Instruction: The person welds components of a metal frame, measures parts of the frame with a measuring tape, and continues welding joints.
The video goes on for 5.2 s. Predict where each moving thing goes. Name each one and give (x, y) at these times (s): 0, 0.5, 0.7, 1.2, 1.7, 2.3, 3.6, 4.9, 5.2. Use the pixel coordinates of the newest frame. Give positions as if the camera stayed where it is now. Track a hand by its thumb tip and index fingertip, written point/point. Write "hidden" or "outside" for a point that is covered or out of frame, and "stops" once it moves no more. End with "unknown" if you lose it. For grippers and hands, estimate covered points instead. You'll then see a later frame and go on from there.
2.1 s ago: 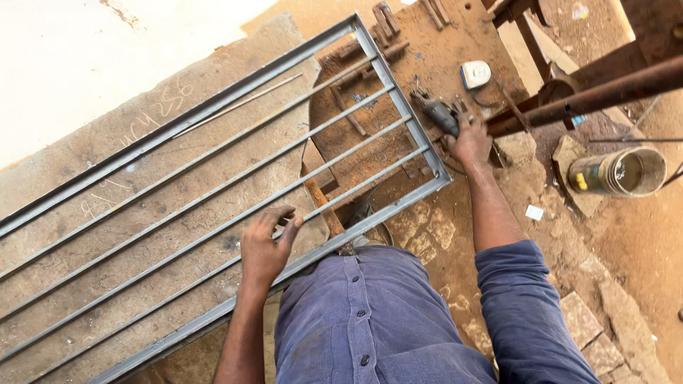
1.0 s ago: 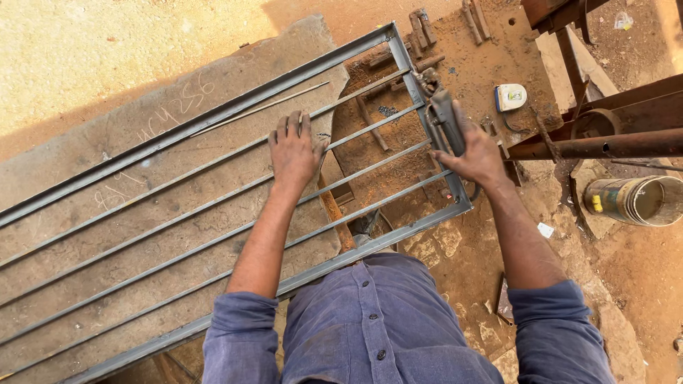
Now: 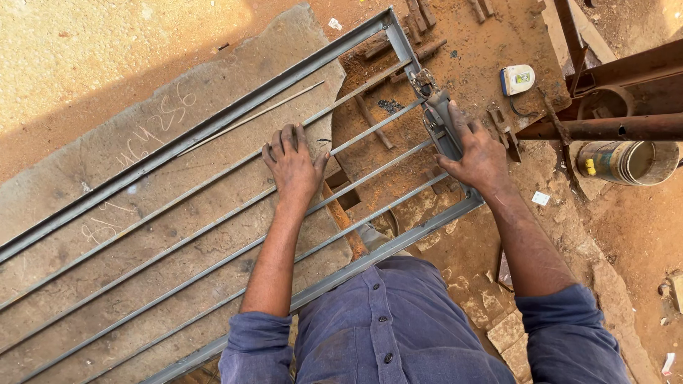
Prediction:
dark grey welding electrode holder: (441, 117) (446, 120) (466, 132) (483, 120) (455, 118) (460, 109) (448, 106) stops
thin welding rod: (252, 117) (252, 117) (252, 117) (252, 117) (252, 117) (252, 117) (252, 117) (267, 116) (275, 135)
left hand: (328, 158)/(299, 129) (333, 166)/(305, 129) (334, 217)/(323, 203) (378, 294)/(361, 268) (381, 283)/(367, 266) (381, 282)/(367, 264) (328, 171)/(292, 141) (280, 107)/(284, 94) (302, 124)/(304, 118)
right hand: (438, 163)/(457, 105) (435, 161)/(464, 98) (458, 149)/(471, 120) (463, 138)/(484, 123) (448, 149)/(470, 95) (452, 149)/(482, 94) (449, 149)/(471, 93) stops

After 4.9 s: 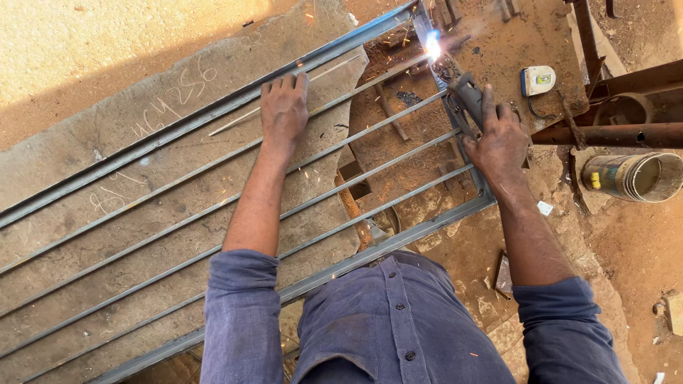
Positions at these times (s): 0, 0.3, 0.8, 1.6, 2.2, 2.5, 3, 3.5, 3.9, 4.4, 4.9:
dark grey welding electrode holder: (467, 98) (466, 97) (468, 95) (543, 328) (477, 351) (477, 317) (457, 332) (450, 354) (418, 323) (434, 354) (435, 327)
thin welding rod: (283, 96) (291, 113) (264, 204) (412, 197) (465, 278) (436, 259) (452, 277) (441, 295) (436, 313) (431, 320) (373, 257)
left hand: (297, 88)/(301, 76) (318, 106)/(320, 100) (283, 191)/(278, 187) (391, 204)/(394, 205) (459, 272)/(460, 276) (425, 255)/(426, 256) (454, 273)/(454, 272) (444, 291)/(446, 293) (446, 310)/(451, 310) (453, 332)/(454, 325) (429, 315)/(425, 307)
right hand: (464, 142)/(492, 87) (464, 143)/(492, 89) (467, 139)/(493, 85) (548, 344)/(526, 305) (481, 362)/(460, 337) (484, 325)/(452, 306) (461, 354)/(423, 321) outside/(418, 342) (421, 348)/(398, 317) outside/(409, 346) (420, 341)/(415, 330)

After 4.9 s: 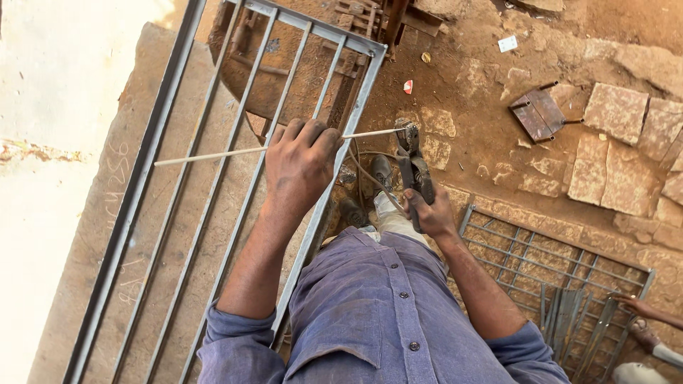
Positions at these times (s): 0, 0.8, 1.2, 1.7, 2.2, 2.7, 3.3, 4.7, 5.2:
dark grey welding electrode holder: (414, 174) (403, 171) (404, 176) (410, 168) (404, 167) (403, 109) (402, 100) (382, 99) (383, 98)
thin welding rod: (280, 146) (272, 154) (277, 151) (284, 123) (289, 102) (319, 34) (327, 44) (306, 44) (308, 43)
left hand: (339, 141)/(332, 139) (327, 144)/(320, 142) (328, 149)/(322, 140) (323, 142)/(316, 113) (317, 156)/(293, 130) (268, 148)/(234, 131) (271, 149)/(236, 138) (266, 149)/(230, 133) (269, 150)/(235, 136)
right hand: (406, 192)/(409, 194) (394, 191)/(400, 191) (407, 191)/(409, 167) (398, 198)/(406, 170) (403, 184)/(401, 155) (392, 148)/(413, 82) (397, 142)/(415, 73) (382, 137)/(389, 69) (384, 136)/(391, 70)

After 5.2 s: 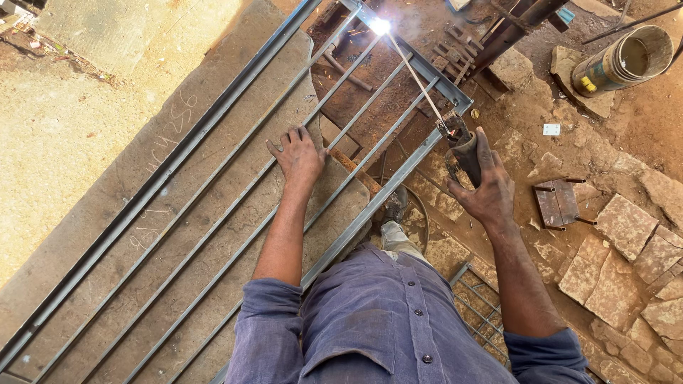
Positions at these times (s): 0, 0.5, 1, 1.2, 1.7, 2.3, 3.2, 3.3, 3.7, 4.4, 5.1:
dark grey welding electrode holder: (463, 151) (466, 152) (470, 149) (465, 152) (452, 155) (448, 156) (466, 183) (467, 181) (476, 180) (483, 178) (473, 183)
thin welding rod: (415, 77) (418, 79) (421, 76) (418, 81) (408, 84) (405, 85) (429, 107) (432, 109) (437, 103) (444, 103) (438, 108)
right hand: (447, 184)/(483, 131) (448, 184)/(485, 131) (449, 181)/(489, 128) (448, 183)/(485, 131) (442, 191)/(468, 139) (439, 189)/(465, 142) (451, 212)/(486, 167) (453, 213)/(488, 165) (454, 211)/(497, 164) (458, 209)/(505, 161) (454, 213)/(493, 167)

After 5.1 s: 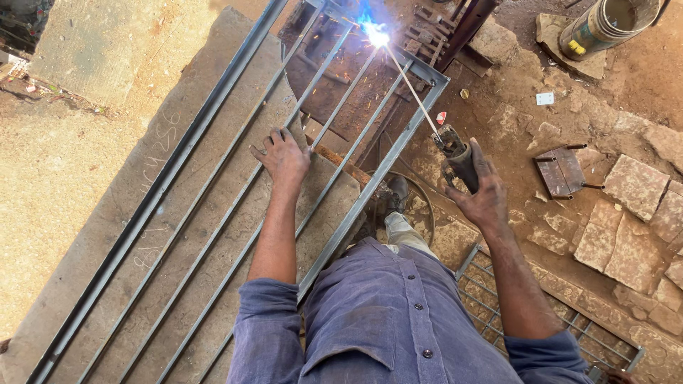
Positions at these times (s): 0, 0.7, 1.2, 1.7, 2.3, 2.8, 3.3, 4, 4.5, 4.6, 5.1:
dark grey welding electrode holder: (458, 160) (452, 161) (467, 191) (473, 189) (470, 189) (472, 187) (468, 189) (467, 188) (488, 190) (507, 181) (556, 189)
thin welding rod: (412, 90) (407, 92) (424, 112) (433, 113) (432, 113) (434, 115) (430, 115) (429, 114) (452, 97) (484, 81) (585, 118)
left hand: (311, 151)/(281, 129) (310, 151)/(281, 128) (341, 164)/(331, 148) (347, 163)/(339, 161) (347, 162)/(341, 161) (346, 162)/(340, 159) (345, 163)/(340, 161) (341, 164)/(340, 163) (344, 163)/(339, 161) (343, 162)/(339, 159) (399, 67)/(380, 65)
right hand: (443, 192)/(475, 141) (440, 191)/(465, 143) (453, 219)/(485, 173) (459, 216)/(493, 170) (458, 216)/(488, 171) (458, 213)/(490, 170) (459, 216)/(483, 173) (458, 213)/(481, 172) (463, 208)/(505, 168) (477, 201)/(522, 165) (586, 175)/(570, 172)

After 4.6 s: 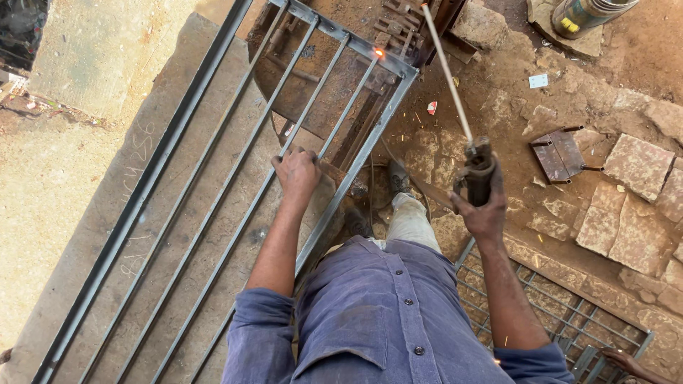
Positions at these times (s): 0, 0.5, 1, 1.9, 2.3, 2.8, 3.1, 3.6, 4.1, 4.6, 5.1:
dark grey welding electrode holder: (478, 173) (540, 176) (585, 187) (448, 161) (342, 297) hidden hidden hidden (70, 279) stops
thin welding rod: (447, 73) (565, 102) (603, 106) (378, 57) hidden hidden hidden hidden hidden hidden hidden
left hand: (318, 163)/(314, 160) (364, 64)/(346, 63) outside (257, 361)/(240, 381) outside outside outside outside outside outside outside
right hand: (450, 195)/(492, 156) (568, 161)/(552, 158) (630, 170)/(579, 166) (472, 170)/(430, 148) (359, 316)/(316, 299) outside outside outside/(97, 383) (94, 283)/(53, 265) outside outside

